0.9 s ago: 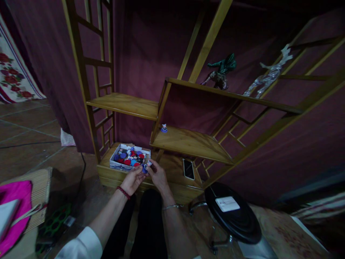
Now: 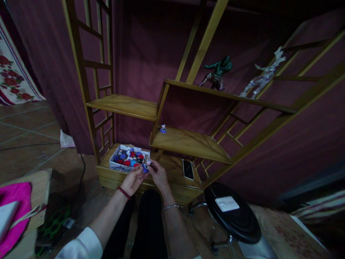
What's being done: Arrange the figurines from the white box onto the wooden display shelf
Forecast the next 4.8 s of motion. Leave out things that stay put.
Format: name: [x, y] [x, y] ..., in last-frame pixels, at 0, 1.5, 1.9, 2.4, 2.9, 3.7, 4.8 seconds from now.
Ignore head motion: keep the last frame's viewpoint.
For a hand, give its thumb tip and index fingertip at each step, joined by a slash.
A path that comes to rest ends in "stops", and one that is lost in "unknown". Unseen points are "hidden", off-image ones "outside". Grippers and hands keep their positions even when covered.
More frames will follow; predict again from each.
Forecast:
small white cat figurine on blue base: [146, 166] [169, 154] [176, 150] [181, 145] [183, 141] [181, 136] [176, 131]
left hand: [144, 168]/[144, 166] [166, 158]/[167, 154] [174, 154]/[174, 150] [176, 150]/[176, 146] [176, 150]/[182, 143] [177, 144]/[183, 138] [178, 142]/[178, 136]
right hand: [149, 167]/[148, 161] [167, 160]/[168, 150] [173, 157]/[175, 147] [178, 151]/[180, 142] [179, 146]/[182, 139] [178, 140]/[181, 133] [175, 135]/[178, 126]

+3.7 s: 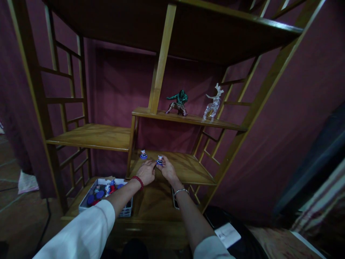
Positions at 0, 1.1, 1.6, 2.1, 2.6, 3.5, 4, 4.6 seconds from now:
small white cat figurine on blue base: [160, 160] [155, 155] stops
right hand: [157, 166]/[159, 157] [155, 159]/[157, 149] unknown

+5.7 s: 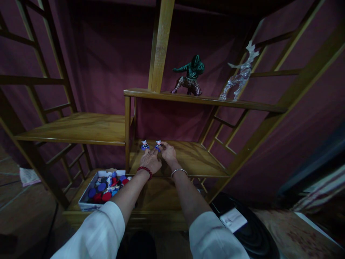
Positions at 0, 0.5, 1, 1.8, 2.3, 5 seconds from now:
right hand: [160, 147]/[159, 144] [160, 148]/[159, 144] [160, 148]/[160, 145] [161, 148]/[160, 146] [161, 148]/[162, 144] [167, 152]/[164, 151]

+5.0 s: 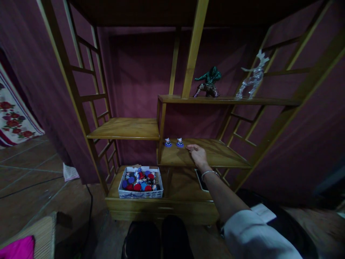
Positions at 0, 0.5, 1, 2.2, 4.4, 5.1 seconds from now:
right hand: [190, 148]/[187, 147] [189, 150]/[186, 150] [184, 159]/[181, 159] [168, 191]/[162, 187] [148, 185]/[146, 184] [150, 188]/[147, 183]

